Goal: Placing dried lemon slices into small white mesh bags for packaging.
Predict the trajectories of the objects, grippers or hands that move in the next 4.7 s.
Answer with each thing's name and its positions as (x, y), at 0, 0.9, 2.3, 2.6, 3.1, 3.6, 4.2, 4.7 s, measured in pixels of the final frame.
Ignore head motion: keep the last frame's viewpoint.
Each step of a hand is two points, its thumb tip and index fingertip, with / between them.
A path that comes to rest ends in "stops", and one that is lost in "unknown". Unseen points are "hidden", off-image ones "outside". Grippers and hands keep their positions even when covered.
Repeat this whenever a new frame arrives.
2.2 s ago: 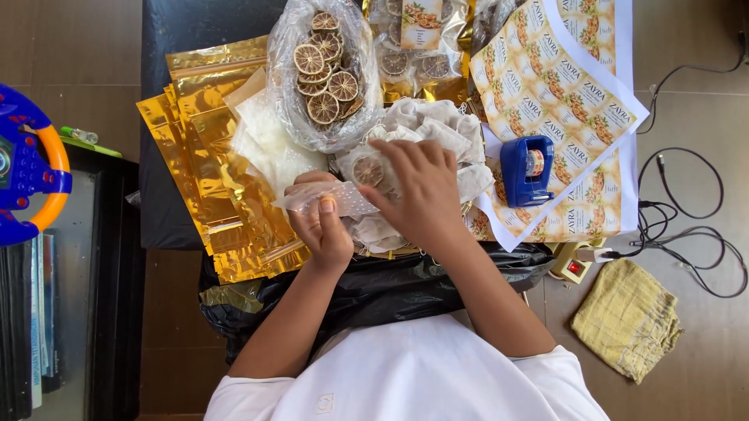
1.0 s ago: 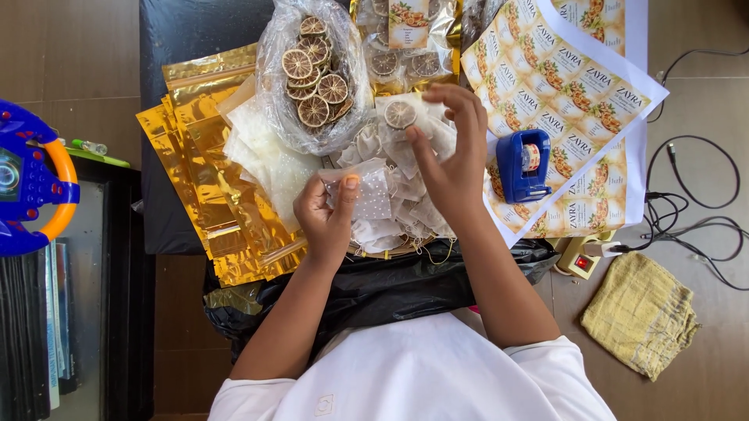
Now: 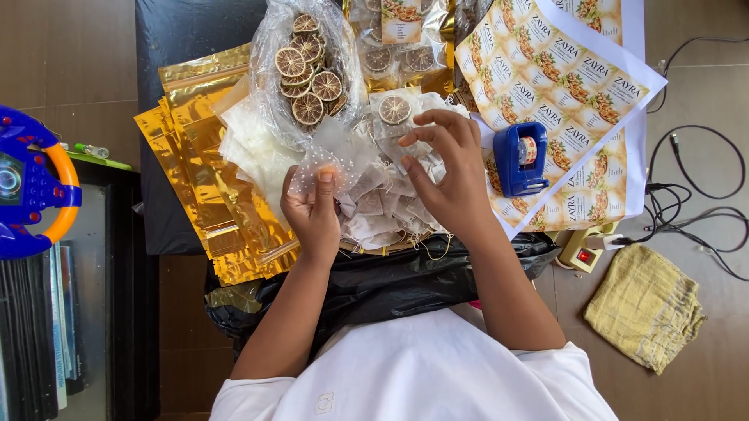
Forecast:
clear dotted plastic sachet: (330, 166) (354, 164) (352, 176) (355, 174) (355, 176) (352, 173) (355, 173) (373, 179)
white mesh tea bag: hidden (418, 155) (401, 162) (385, 162) (355, 177) (347, 175) (349, 175) (370, 187)
left hand: (330, 171)/(329, 180) (353, 169)/(351, 177) (361, 177)/(354, 175) (366, 181)/(352, 170) (369, 181)/(353, 163) (361, 181)/(343, 161) (370, 180)/(353, 161) (389, 191)/(377, 163)
right hand: (405, 157)/(404, 144) (407, 160)/(440, 121) (390, 163)/(413, 149) (389, 157)/(403, 149) (393, 168)/(393, 164) (408, 176)/(392, 175) (401, 178)/(381, 166) (383, 184)/(386, 156)

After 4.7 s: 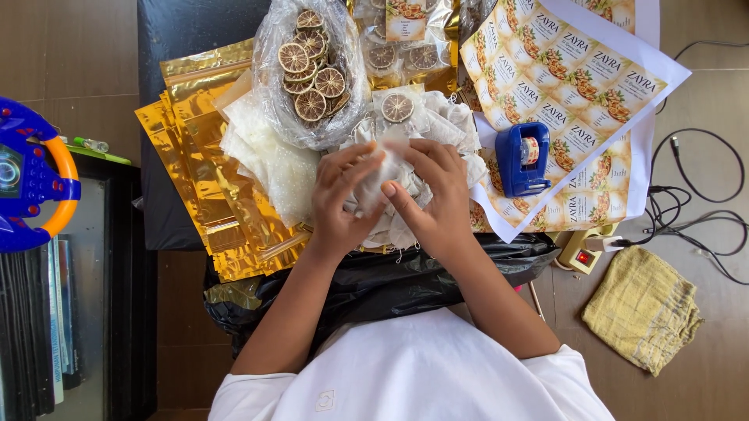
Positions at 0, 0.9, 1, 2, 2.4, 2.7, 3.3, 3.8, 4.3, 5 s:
dried lemon slice with pale rind: hidden hidden hidden hidden hidden hidden hidden (322, 44) (319, 46) (378, 140)
brownish dried lemon slice: hidden hidden hidden hidden (339, 86) (341, 70) (340, 80) stops
left hand: (392, 189)/(380, 159) (370, 179)/(357, 162) (367, 179)/(352, 160) (367, 178)/(361, 180) (362, 176)/(356, 176) (362, 175)/(357, 176) (362, 177)/(355, 177) (364, 178)/(358, 178) (362, 177)/(355, 177) (367, 169)/(360, 171)
right hand: (387, 181)/(390, 152) (388, 176)/(378, 150) (382, 185)/(374, 148) (342, 109)/(331, 89) (335, 79)/(345, 74) (342, 58)/(344, 54) (351, 48)/(297, 24) (335, 48)/(323, 39) (332, 49)/(325, 37) (390, 129)/(377, 125)

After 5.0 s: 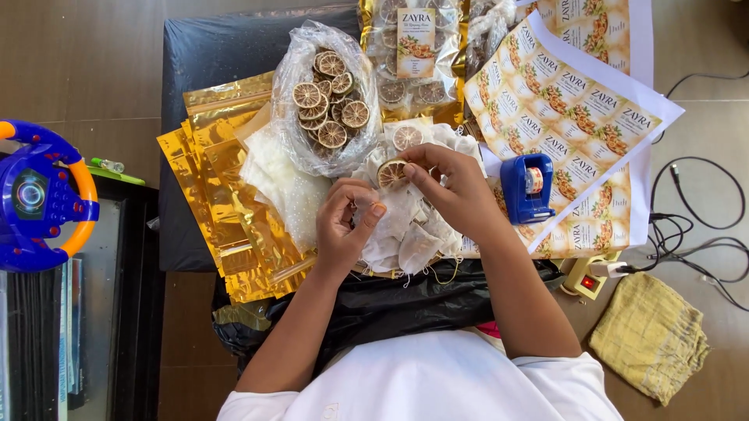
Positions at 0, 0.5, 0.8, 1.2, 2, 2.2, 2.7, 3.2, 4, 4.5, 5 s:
clear dotted plastic sachet: (386, 213) (392, 224) (394, 221) (391, 215) (401, 214) (401, 216) (399, 207) (396, 200) (394, 200) (389, 199) (386, 199)
white mesh tea bag: (386, 219) (392, 230) (395, 226) (392, 223) (401, 221) (400, 223) (397, 217) (393, 211) (387, 206) (380, 203) (378, 201)
dried lemon slice with pale rind: (392, 174) (404, 194) (408, 191) (404, 198) (407, 188) (408, 191) (409, 188) (410, 180) (411, 186) (413, 197) (403, 198)
left hand: (381, 201)/(374, 202) (390, 203)/(378, 200) (400, 220)/(383, 207) (402, 218)/(385, 206) (389, 206)/(386, 208) (393, 209)/(388, 207) (396, 215)/(382, 172) (391, 207)/(380, 177) stops
right hand: (404, 164)/(391, 160) (401, 211)/(406, 182) (403, 201)/(409, 187) (405, 199)/(410, 198) (419, 179)/(405, 182) (405, 195)/(404, 187) (412, 187)/(412, 194) (420, 186)/(419, 151) (404, 199)/(416, 161) (405, 200)/(408, 193) (402, 199)/(401, 194)

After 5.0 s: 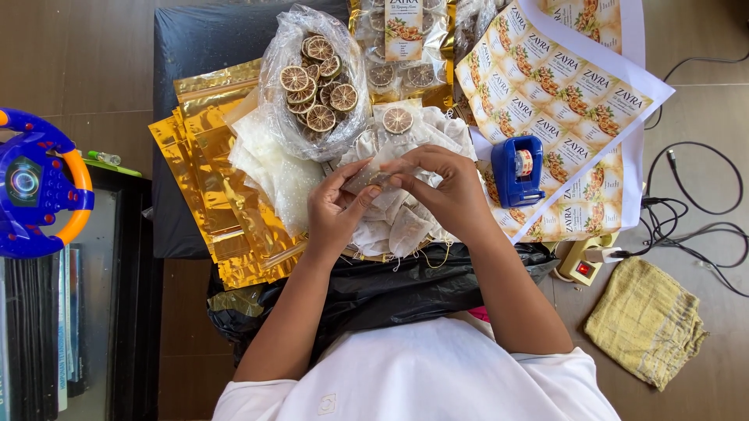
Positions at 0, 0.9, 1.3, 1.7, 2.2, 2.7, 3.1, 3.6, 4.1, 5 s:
clear dotted plastic sachet: (372, 178) (370, 180) (370, 186) (368, 193) (372, 190) (373, 193) (372, 192) (373, 192) (369, 187) (369, 193)
dried lemon slice with pale rind: (389, 177) (380, 181) (373, 181) (374, 188) (374, 189) (376, 193) (376, 191) (375, 192) (370, 185) (372, 192)
left hand: (377, 187)/(368, 162) (376, 193)/(366, 165) (375, 195)/(357, 148) (383, 205)/(366, 152) (373, 200)/(354, 154) (376, 200)/(359, 156) (375, 198)/(360, 157) (377, 197)/(364, 155) (369, 191)/(354, 156) (375, 196)/(367, 166)
right hand: (387, 177)/(385, 172) (387, 181)/(389, 172) (375, 200)/(374, 176) (379, 193)/(374, 181) (412, 184)/(391, 183) (408, 198)/(372, 185) (403, 203)/(379, 183) (387, 204)/(382, 193) (381, 205)/(383, 184) (402, 189)/(381, 188)

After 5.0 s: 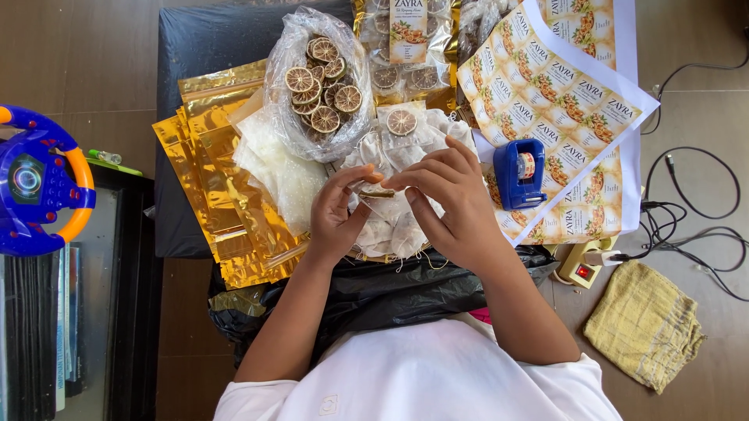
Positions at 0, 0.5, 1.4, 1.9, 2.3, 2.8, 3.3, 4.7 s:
clear dotted plastic sachet: (374, 194) (376, 195) (372, 194) (375, 188) (375, 192) (375, 195) (386, 173) (389, 175)
dried lemon slice with pale rind: (377, 193) (376, 191) (369, 190) (375, 193) (375, 197) (375, 200) (389, 177) (390, 181)
left hand: (380, 198)/(372, 167) (375, 198)/(367, 171) (375, 198)/(372, 182) (363, 186)/(364, 187) (365, 188)/(353, 180) (362, 185)/(335, 161) (376, 194)/(351, 145) (373, 189)/(372, 153)
right hand: (408, 190)/(386, 189) (383, 214)/(390, 188) (386, 200)/(380, 187) (389, 189)/(392, 185) (389, 185)/(398, 154) (383, 203)/(400, 145) (395, 184)/(409, 165) (397, 188)/(406, 181)

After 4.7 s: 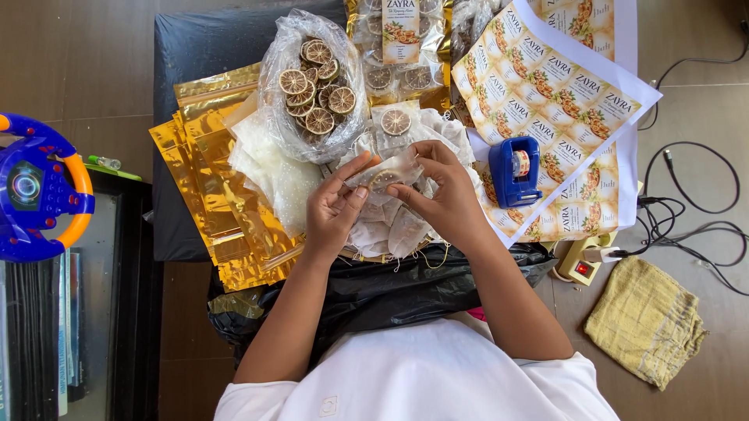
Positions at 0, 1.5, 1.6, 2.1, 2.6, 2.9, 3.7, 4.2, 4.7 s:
clear dotted plastic sachet: (383, 175) (376, 194) (375, 194) (373, 190) (371, 186) (373, 187) (372, 195) (377, 196) (382, 195)
dried lemon slice with pale rind: (384, 181) (377, 193) (375, 195) hidden hidden hidden (372, 201) (378, 201) (383, 198)
left hand: (367, 189)/(366, 153) (374, 203)/(365, 170) (377, 203)/(371, 173) (383, 205)/(378, 176) (353, 180)/(350, 179) (365, 185)/(361, 181) (358, 184)/(348, 182) (356, 185)/(332, 176) (367, 180)/(363, 177)
right hand: (391, 187)/(399, 181) (389, 196)/(381, 184) (387, 198)/(376, 190) (383, 194)/(382, 188) (387, 190)/(385, 191) (381, 194)/(376, 184) (386, 185)/(396, 159) (391, 184)/(406, 156) (395, 180)/(394, 174)

